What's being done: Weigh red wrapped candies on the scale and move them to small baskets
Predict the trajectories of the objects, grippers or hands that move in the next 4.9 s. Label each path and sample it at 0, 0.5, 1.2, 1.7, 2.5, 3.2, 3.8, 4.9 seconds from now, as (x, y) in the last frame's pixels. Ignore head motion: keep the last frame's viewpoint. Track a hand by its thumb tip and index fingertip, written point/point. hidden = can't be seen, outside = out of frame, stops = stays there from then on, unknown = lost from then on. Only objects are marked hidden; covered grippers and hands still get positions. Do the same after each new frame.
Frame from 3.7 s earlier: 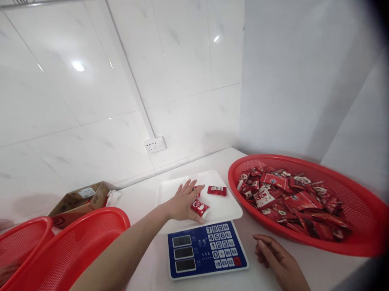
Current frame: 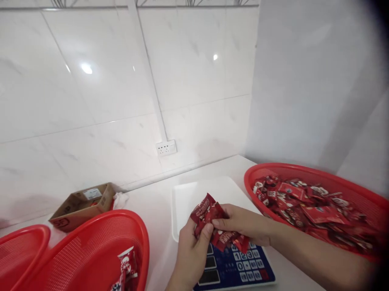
small dark red candy: hidden (208, 217) (207, 198) stops
dark red wrapped candy: (226, 237) (218, 220) (235, 198) (229, 193) (230, 201) stops
small red wrapped candy: (241, 242) (227, 225) (233, 192) stops
red candy packet with gold print: (203, 210) (169, 198) (174, 196) (183, 196) (206, 215) (248, 204) (214, 210) (214, 210)
large red and white candy packet: (213, 218) (180, 212) (186, 210) (196, 213) (209, 228) (189, 204) (194, 208) outside
left hand: (212, 221)/(210, 207) (171, 203)/(168, 194) (172, 201)/(170, 193) (184, 204)/(179, 194) (201, 211)/(201, 207) (187, 207)/(178, 194) (195, 217)/(177, 194) outside
right hand: (213, 226)/(206, 226) (202, 202)/(197, 199) (236, 202)/(223, 184) (230, 196)/(222, 178) (235, 201)/(230, 194) (250, 207)/(250, 210) (235, 211)/(231, 198) outside

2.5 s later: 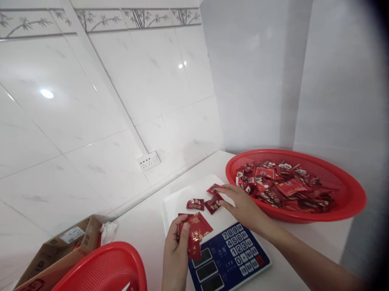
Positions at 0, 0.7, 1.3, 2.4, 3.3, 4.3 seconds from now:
red candy packet with gold print: (193, 225) (227, 201) (200, 216) stops
large red and white candy packet: (194, 240) (174, 220) (179, 223) outside (207, 206) (200, 211)
left hand: (189, 221)/(189, 217) (175, 221)/(165, 209) (184, 230)/(163, 211) outside (167, 238)/(154, 223) (153, 247)/(134, 231)
right hand: (219, 200)/(214, 194) (232, 203)/(233, 205) (221, 211)/(215, 198) outside (223, 208)/(217, 195) (259, 213)/(255, 202)

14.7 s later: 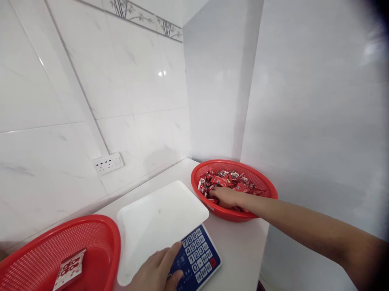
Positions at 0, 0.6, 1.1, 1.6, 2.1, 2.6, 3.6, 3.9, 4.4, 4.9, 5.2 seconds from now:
red and white patterned candy: hidden hidden (172, 200) (134, 227) (147, 224) (161, 210) (157, 215) (164, 218) (175, 208) (174, 205) (167, 233)
dark red packet with white label: hidden (221, 187) (189, 215) (154, 250) (168, 253) (172, 237) (156, 227) (141, 219) (144, 219) (142, 218) (158, 227)
dark red packet with white label: hidden hidden (204, 217) (170, 257) (183, 254) (186, 243) (146, 243) (127, 241) (128, 241) (126, 240) (144, 244)
red candy with gold characters: hidden (211, 178) (171, 209) (135, 241) (146, 241) (152, 227) (149, 239) (147, 243) (149, 244) (150, 243) hidden
right hand: (217, 205)/(210, 200) (214, 178)/(215, 180) (178, 204)/(179, 208) (143, 234)/(140, 240) (156, 238)/(161, 245) (164, 219)/(169, 227) (172, 218)/(166, 202) (171, 218)/(175, 195) (177, 209)/(182, 198) (181, 206)/(175, 201) (181, 216)/(175, 207)

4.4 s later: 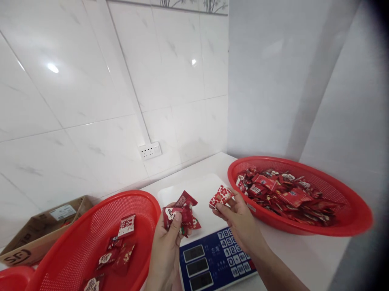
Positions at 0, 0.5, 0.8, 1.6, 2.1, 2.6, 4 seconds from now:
red and white patterned candy: (221, 197) (219, 194) (212, 218) stops
dark red packet with white label: (186, 201) (184, 200) (198, 211) (221, 212) (216, 209) (213, 213) hidden
dark red packet with white label: (173, 216) (172, 215) (187, 223) (187, 223) (186, 222) (188, 224) (207, 218)
red candy with gold characters: (191, 224) (191, 223) hidden hidden hidden hidden (190, 237)
dark red candy with gold print: hidden hidden hidden (189, 211) (188, 212) hidden (181, 221)
left hand: (180, 211)/(179, 207) (179, 210)/(178, 205) (193, 220)/(192, 211) (193, 219)/(187, 208) (193, 218)/(185, 206) (196, 222)/(191, 212) (189, 216)/(190, 222)
right hand: (217, 200)/(222, 190) (220, 197)/(213, 191) (222, 207)/(214, 197) (226, 211)/(232, 219) (225, 211)/(223, 207) (227, 215)/(223, 220) (215, 215)/(215, 215)

